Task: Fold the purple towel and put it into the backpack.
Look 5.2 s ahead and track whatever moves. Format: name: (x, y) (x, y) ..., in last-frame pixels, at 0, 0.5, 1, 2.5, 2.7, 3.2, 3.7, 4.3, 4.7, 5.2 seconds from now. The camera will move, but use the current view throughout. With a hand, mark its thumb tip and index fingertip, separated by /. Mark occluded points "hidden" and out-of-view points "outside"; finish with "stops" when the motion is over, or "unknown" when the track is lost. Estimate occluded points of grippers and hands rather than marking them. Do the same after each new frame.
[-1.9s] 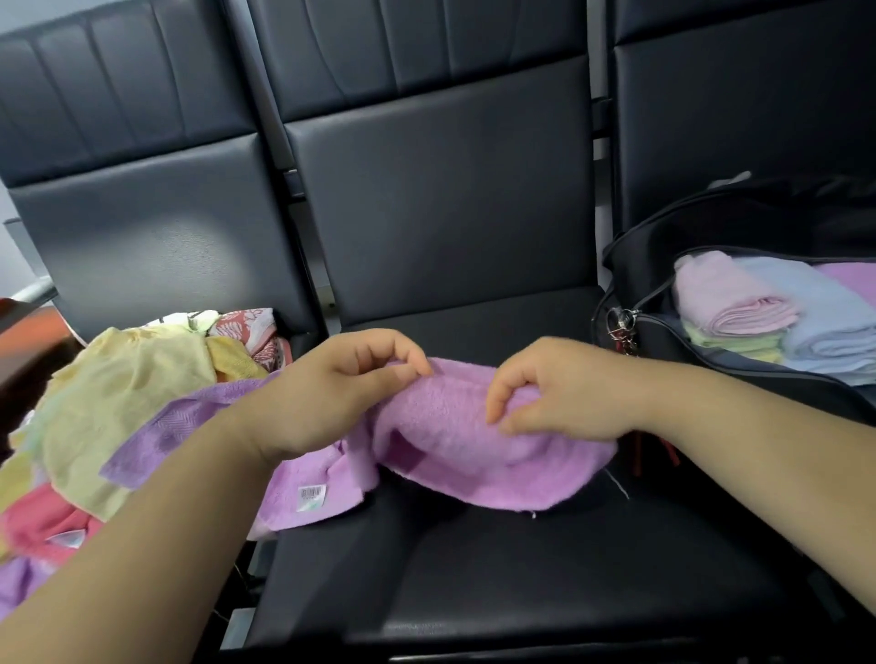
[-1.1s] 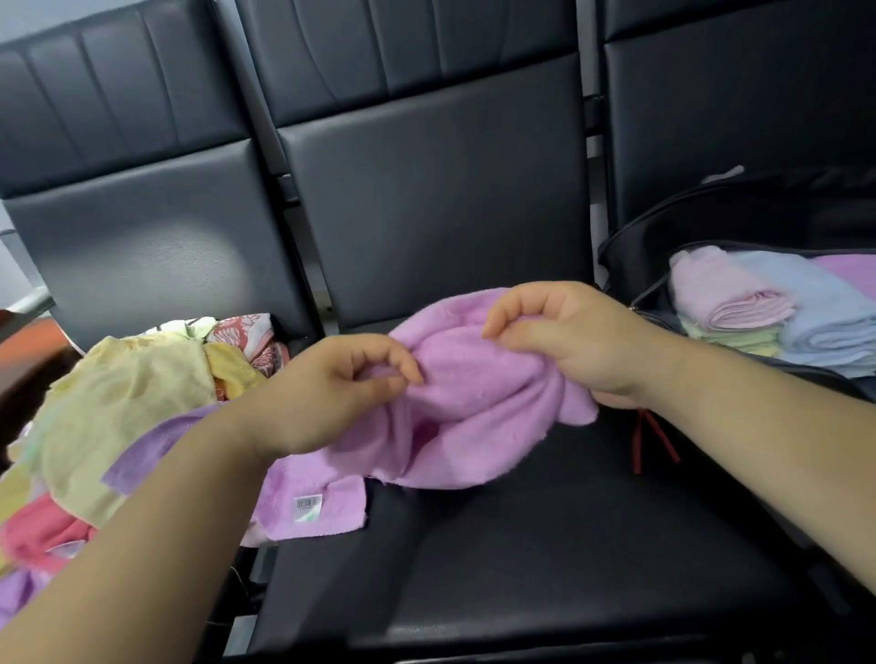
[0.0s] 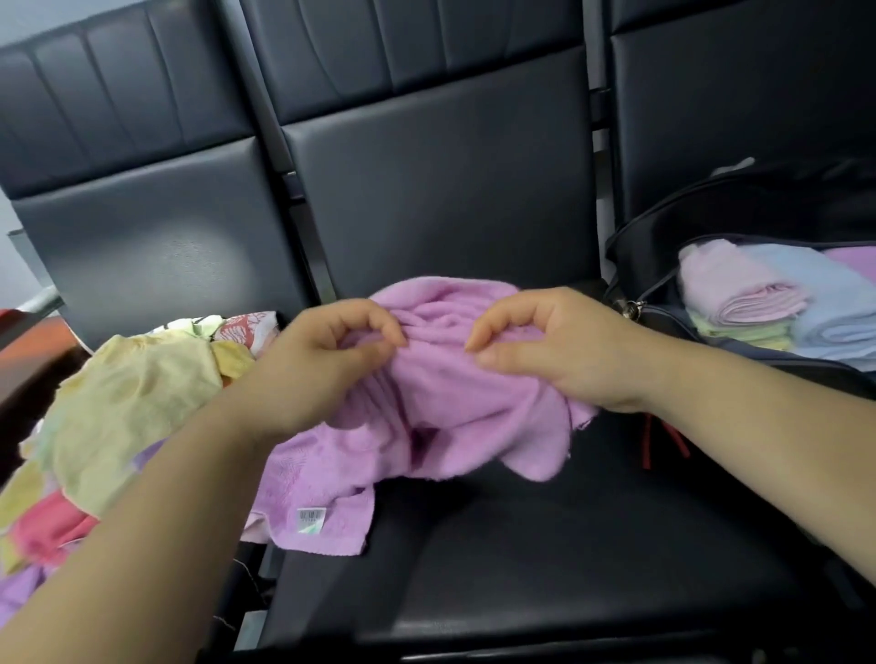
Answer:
purple towel: (445, 383) (464, 380) (435, 395) (304, 46) outside (453, 437) (474, 481) (478, 555) (480, 549) (482, 544)
left hand: (386, 345)/(396, 352) (414, 415)/(419, 411) (364, 391)/(384, 390) outside outside (340, 434)/(365, 410) (391, 442)/(405, 428) (374, 492)/(390, 476) (373, 456)/(384, 434) (354, 420)/(354, 430)
right hand: (475, 365)/(468, 360) (506, 344)/(485, 357) (523, 350)/(500, 367) outside outside (566, 411)/(539, 397) (529, 423)/(517, 418) (553, 475)/(528, 454) (528, 448)/(506, 417) (528, 378)/(521, 385)

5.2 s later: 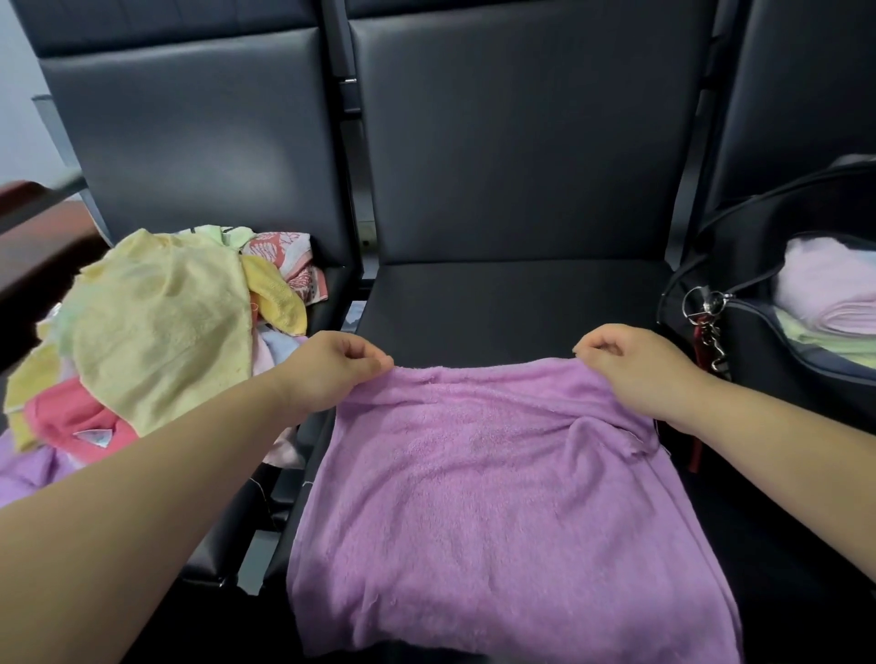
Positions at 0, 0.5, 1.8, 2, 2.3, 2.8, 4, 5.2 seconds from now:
purple towel: (506, 507) (505, 504) (504, 496) (501, 498) (501, 494) (494, 463) (501, 203) (501, 406)
left hand: (390, 359)/(388, 370) (371, 358)/(370, 361) (365, 374)/(367, 377) (356, 372)/(356, 387) (358, 353)/(363, 357) (331, 319)/(342, 319) outside (347, 329)/(351, 325)
right hand: (583, 349)/(573, 355) (605, 364)/(585, 351) (611, 370)/(600, 362) (612, 373)/(600, 362) (619, 372)/(601, 361) (624, 329)/(623, 310) outside (638, 329)/(626, 319)

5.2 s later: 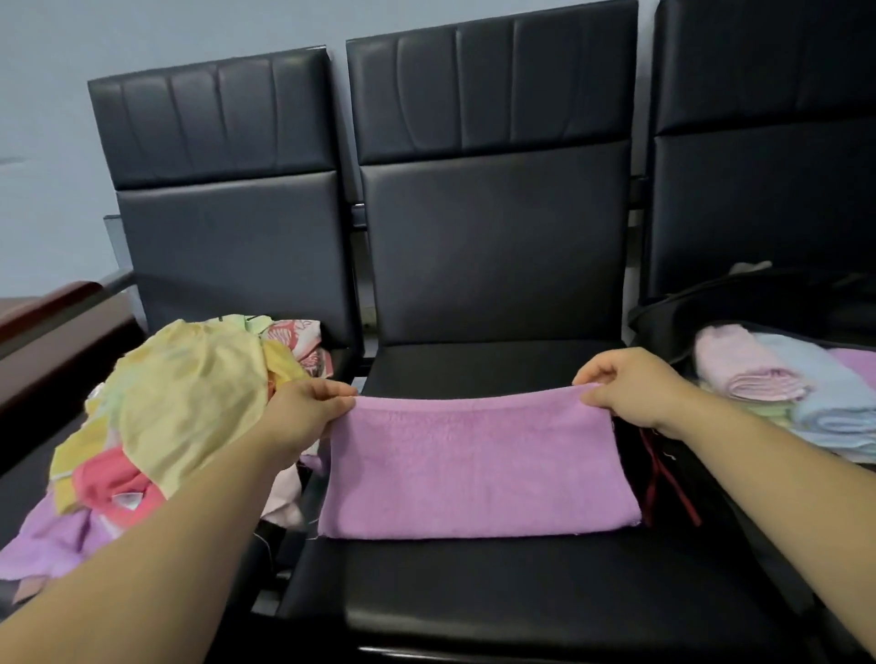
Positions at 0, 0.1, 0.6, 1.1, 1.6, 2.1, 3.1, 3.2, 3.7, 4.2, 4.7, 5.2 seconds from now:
purple towel: (479, 468) (477, 462) (499, 469) (504, 463) (508, 460) (519, 510) (511, 516) (511, 516) (506, 513) (503, 514) (512, 490) (511, 476)
left hand: (350, 403)/(353, 399) (357, 393)/(361, 389) (478, 484)/(481, 462) (469, 473)/(468, 444) (477, 536)/(499, 524) (436, 488)/(441, 473) (441, 439)/(443, 432) (446, 437)/(445, 424) (481, 568)/(491, 513) (471, 582)/(483, 489) (454, 481)/(463, 464) (450, 460)/(451, 448)
right hand: (588, 400)/(577, 391) (576, 387)/(569, 377) (565, 451)/(545, 443) (563, 529)/(545, 520) (569, 560)/(545, 517) (594, 500)/(577, 478) (558, 423)/(574, 443) (567, 424)/(579, 439) (537, 593)/(523, 538) (548, 538)/(519, 499) (563, 502)/(542, 457) (546, 448)/(550, 445)

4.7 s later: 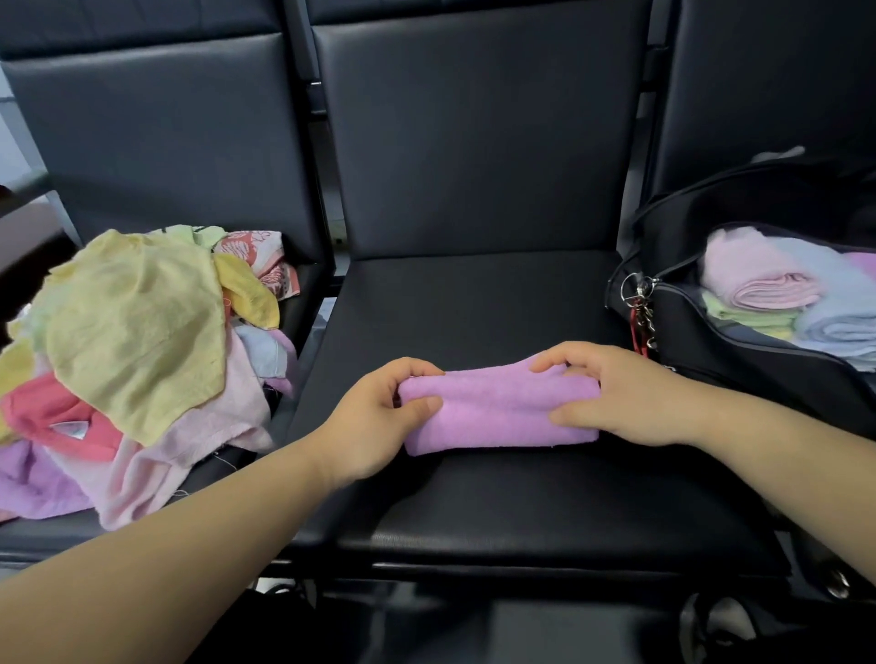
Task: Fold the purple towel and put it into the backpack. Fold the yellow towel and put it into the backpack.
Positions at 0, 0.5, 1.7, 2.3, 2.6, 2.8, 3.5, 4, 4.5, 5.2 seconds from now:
purple towel: (497, 408) (495, 400) (536, 409) outside (841, 249) (808, 261) (781, 278) (816, 258) stops
pale yellow towel: (134, 326) (134, 326) (134, 326) (134, 326) (134, 326) (134, 326) (134, 326) (134, 326) (134, 326) (162, 333)
left hand: (434, 400)/(443, 383) (429, 379)/(430, 366) (471, 379)/(498, 341) (783, 235)/(799, 187) (757, 202)/(764, 198) (728, 193)/(745, 184) (739, 174)/(774, 144) (631, 247)/(653, 195) (213, 330)/(204, 280) (72, 325)/(85, 312)
right hand: (550, 418)/(530, 373) (533, 364)/(538, 360) (550, 413)/(512, 381) outside (861, 253)/outside (827, 257)/(823, 213) (816, 252)/(810, 218) (746, 255)/(741, 219) (332, 318)/(328, 277) (200, 328)/(207, 289)

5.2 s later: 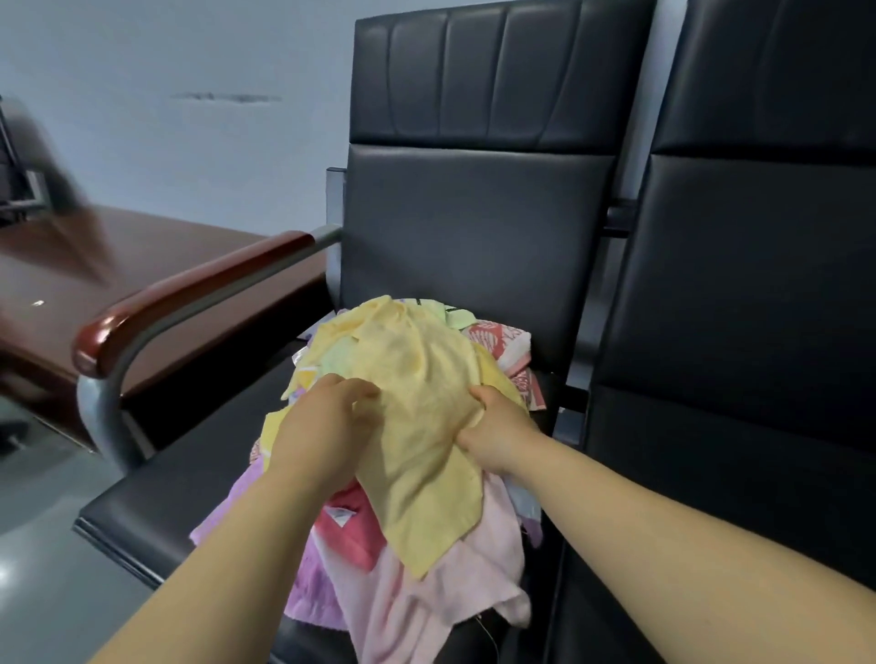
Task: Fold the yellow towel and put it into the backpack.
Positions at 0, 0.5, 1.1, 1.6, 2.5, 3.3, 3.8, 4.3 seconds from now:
pale yellow towel: (415, 418) (430, 418) (675, 509) (819, 617) (872, 642) outside outside outside
left hand: (370, 402)/(378, 389) (361, 388)/(377, 371) (628, 501)/(642, 492) outside outside outside outside outside
right hand: (464, 432)/(469, 385) (498, 397)/(480, 384) (825, 498)/(789, 480) outside outside outside outside outside

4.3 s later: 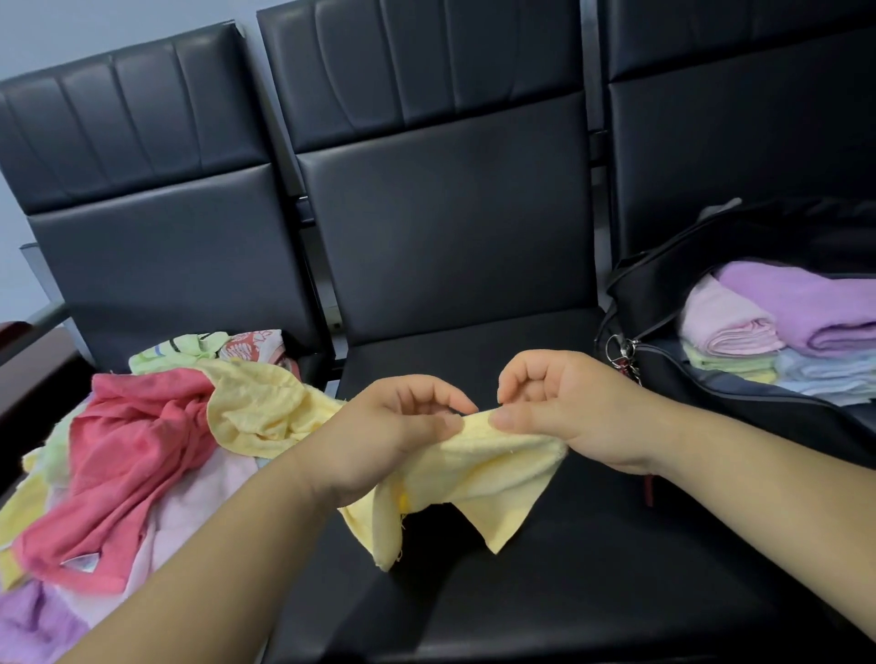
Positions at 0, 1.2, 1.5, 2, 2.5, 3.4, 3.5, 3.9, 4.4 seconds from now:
pale yellow towel: (445, 463) (422, 426) (433, 429) (449, 432) (460, 425) (478, 424) (471, 426) (484, 426) (483, 442)
left hand: (464, 424)/(475, 417) (386, 368)/(417, 376) (402, 390)/(420, 399) (429, 409)/(431, 403) (412, 387)/(429, 399) (449, 450)/(455, 443) (436, 400)/(445, 408) (458, 439)/(457, 416) (430, 382)/(442, 388)
right hand: (493, 423)/(505, 411) (502, 407)/(497, 411) (500, 434)/(491, 423) (495, 415)/(494, 404) (504, 401)/(509, 394) (537, 351)/(535, 360) (522, 370)/(524, 375) (534, 379)/(530, 388) (549, 441)/(525, 435)

